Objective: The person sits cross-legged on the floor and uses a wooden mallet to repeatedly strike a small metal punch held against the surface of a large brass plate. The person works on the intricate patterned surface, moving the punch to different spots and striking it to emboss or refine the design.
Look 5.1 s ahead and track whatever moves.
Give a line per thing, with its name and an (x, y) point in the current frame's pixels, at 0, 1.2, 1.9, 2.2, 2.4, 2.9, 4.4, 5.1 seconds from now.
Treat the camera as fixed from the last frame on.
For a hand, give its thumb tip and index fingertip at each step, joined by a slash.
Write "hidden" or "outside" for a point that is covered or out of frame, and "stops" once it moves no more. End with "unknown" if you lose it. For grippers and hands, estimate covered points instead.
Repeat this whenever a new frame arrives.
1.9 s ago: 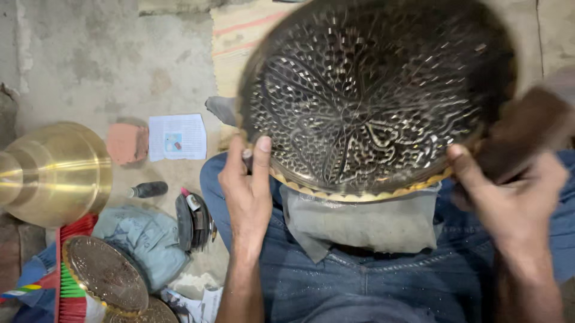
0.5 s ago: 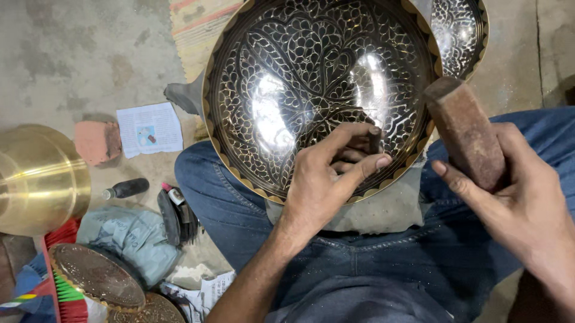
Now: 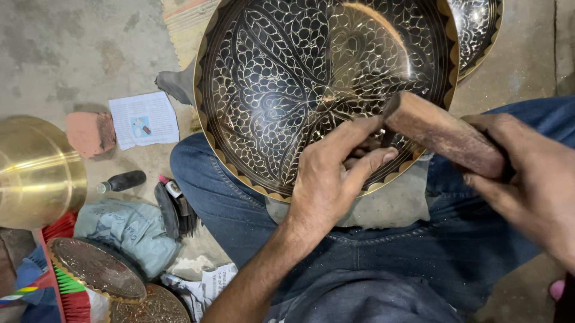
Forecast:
wooden stick mallet: (451, 136) (469, 127) (471, 133) (496, 116) (491, 118) (467, 126) (478, 134) (491, 126)
small metal punch: (386, 137) (399, 133) (403, 134) (403, 132) (403, 131) (388, 136) (388, 145) (384, 141)
left hand: (392, 156)/(383, 120) (405, 156)/(395, 120) (404, 156)/(398, 121) (401, 155)/(396, 121) (403, 153)/(397, 119) (388, 158)/(383, 125) (386, 166)/(380, 135) (383, 162)/(381, 134)
right hand: (467, 174)/(467, 122) (502, 151)/(503, 131) (491, 167)/(490, 136) (490, 166)/(498, 132) (494, 169)/(497, 138) (480, 174)/(494, 117) (486, 179)/(491, 141) (472, 163)/(475, 127)

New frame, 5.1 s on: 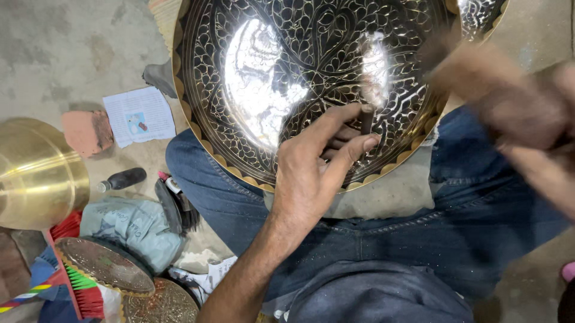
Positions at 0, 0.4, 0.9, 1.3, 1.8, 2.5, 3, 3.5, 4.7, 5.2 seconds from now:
wooden stick mallet: (492, 92) (448, 119) (477, 104) (465, 115) (475, 104) (434, 125) (438, 131) (420, 133) (442, 137) (459, 127)
small metal punch: (367, 119) (368, 128) (375, 122) (377, 124) (381, 124) (374, 133) (372, 137) (342, 143) (351, 133) (357, 131)
left hand: (367, 143)/(363, 111) (365, 143)/(360, 109) (370, 147)/(364, 111) (375, 148)/(370, 111) (375, 147)/(372, 112) (377, 147)/(377, 113) (369, 152)/(368, 120) (336, 163)/(332, 124) (349, 152)/(349, 116) (352, 155)/(350, 118)
right hand: (473, 136)/(474, 95) (484, 148)/(486, 102) (481, 154)/(493, 107) (478, 158)/(493, 125) (457, 144)/(481, 105) (466, 163)/(483, 121) (469, 168)/(482, 135) (445, 176)/(448, 125) (472, 173)/(478, 139) (465, 165)/(474, 131)

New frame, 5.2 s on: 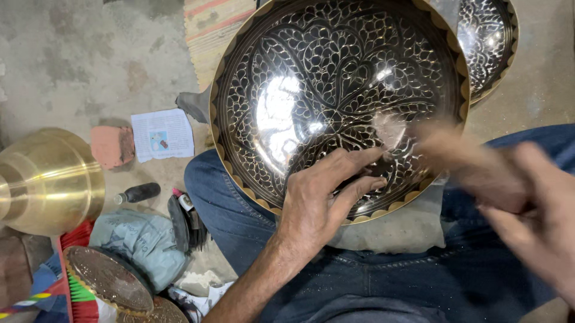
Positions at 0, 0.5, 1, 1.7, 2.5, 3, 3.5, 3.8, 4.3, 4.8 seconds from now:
wooden stick mallet: (472, 167) (472, 163) (443, 179) (491, 171) (436, 175) (438, 174) (457, 173) (474, 156) (433, 178) (480, 172)
small metal punch: (382, 165) (385, 169) (379, 177) (390, 177) (363, 173) (362, 178) (370, 176) (371, 175) (366, 179) (377, 176)
left hand: (377, 186)/(377, 153) (375, 187)/(375, 156) (378, 193)/(382, 159) (381, 198)/(386, 164) (358, 192)/(359, 164) (363, 194)/(363, 163) (363, 195)/(363, 165) (363, 193)/(364, 162) (365, 194)/(370, 164) (364, 196)/(369, 164)
right hand: (478, 203)/(486, 172) (465, 199)/(481, 171) (470, 211)/(481, 181) (468, 214)/(486, 182) (464, 215)/(467, 172) (475, 210)/(480, 176) (465, 202)/(470, 166) (465, 202)/(481, 171) (469, 213)/(476, 187) (463, 210)/(476, 185)

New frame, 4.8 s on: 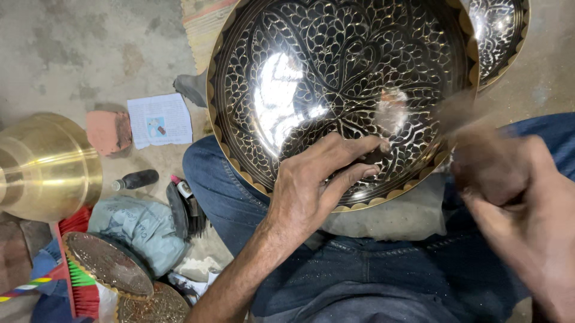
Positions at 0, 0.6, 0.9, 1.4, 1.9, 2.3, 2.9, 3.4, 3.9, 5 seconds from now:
wooden stick mallet: (483, 151) (452, 162) (501, 138) (439, 164) (433, 167) (443, 176) (435, 166) (479, 139) (436, 170) (502, 139)
small metal punch: (378, 153) (381, 154) (381, 156) (376, 160) (374, 179) (363, 199) (364, 223) (370, 219) stops
left hand: (365, 173)/(371, 141) (367, 175)/(375, 144) (367, 176)/(375, 145) (369, 176)/(376, 141) (369, 190)/(373, 160) (365, 223)/(360, 185) (373, 246)/(367, 203) (370, 244)/(367, 204) (371, 242)/(368, 200) (373, 246)/(371, 203)
right hand: (465, 190)/(479, 164) (461, 189)/(475, 154) (460, 192)/(481, 167) (466, 200)/(486, 167) (467, 220)/(488, 194) (478, 266)/(493, 222) (488, 261)/(515, 236) (484, 256)/(524, 230) (477, 260)/(514, 215) (471, 248)/(513, 217)

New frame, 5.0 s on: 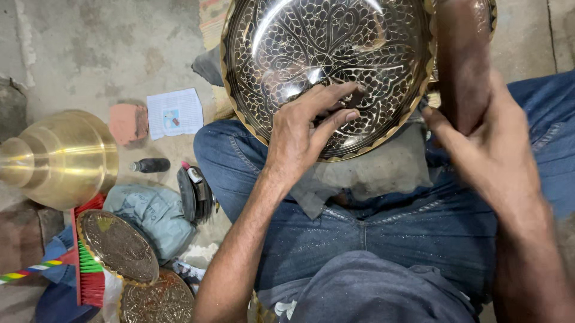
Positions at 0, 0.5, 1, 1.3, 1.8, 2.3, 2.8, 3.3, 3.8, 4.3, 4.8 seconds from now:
wooden stick mallet: (464, 65) (461, 66) (449, 74) (458, 123) (459, 193) stops
small metal punch: (355, 97) (355, 97) (356, 97) (313, 111) hidden hidden hidden hidden hidden hidden hidden
left hand: (356, 117)/(353, 85) (355, 116)/(353, 85) (356, 116)/(354, 86) (322, 135)/(314, 108) (328, 290)/(323, 274) outside/(337, 319) outside/(324, 317) outside/(336, 322) outside/(340, 304) (338, 319)/(345, 304) outside/(338, 314)
right hand: (436, 126)/(462, 91) (440, 133)/(455, 104) (443, 140)/(460, 105) (466, 173)/(492, 135) (400, 284)/(401, 259) (411, 311)/(409, 297) outside/(409, 309) (406, 300)/(406, 301) outside/(405, 322) outside/(399, 303) (424, 310)/(400, 287)

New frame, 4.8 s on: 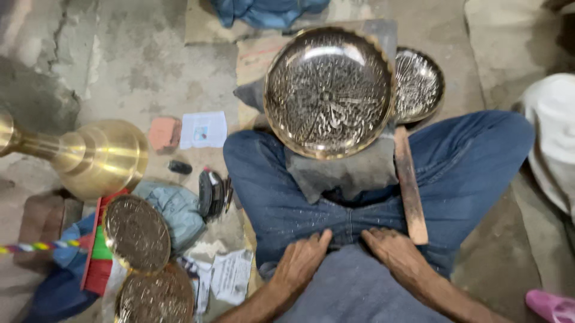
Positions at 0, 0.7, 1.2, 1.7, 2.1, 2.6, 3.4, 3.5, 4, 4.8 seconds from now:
wooden stick mallet: (410, 186) (410, 186) (410, 186) (401, 175) (447, 120) (376, 98) (380, 109) (386, 81) (372, 89) (387, 107)
small metal punch: hidden hidden (333, 171) (325, 85) (323, 76) (331, 80) (331, 89) (333, 84) (331, 78) (302, 68)
left hand: (315, 250)/(326, 228) (324, 280)/(335, 270) (327, 176)/(332, 168) (329, 91)/(323, 80) (331, 81)/(326, 73) (332, 88)/(327, 76) (331, 92)/(329, 82) (331, 91)/(330, 79) (332, 86)/(329, 74) (308, 71)/(306, 66)
right hand: (382, 249)/(367, 235) (383, 275)/(373, 264) (392, 255)/(394, 244) (380, 163)/(406, 142) (432, 119)/(433, 107) (384, 91)/(381, 65) (392, 92)/(389, 74) (386, 78)/(388, 59) (387, 76)/(392, 58) (383, 92)/(391, 70)

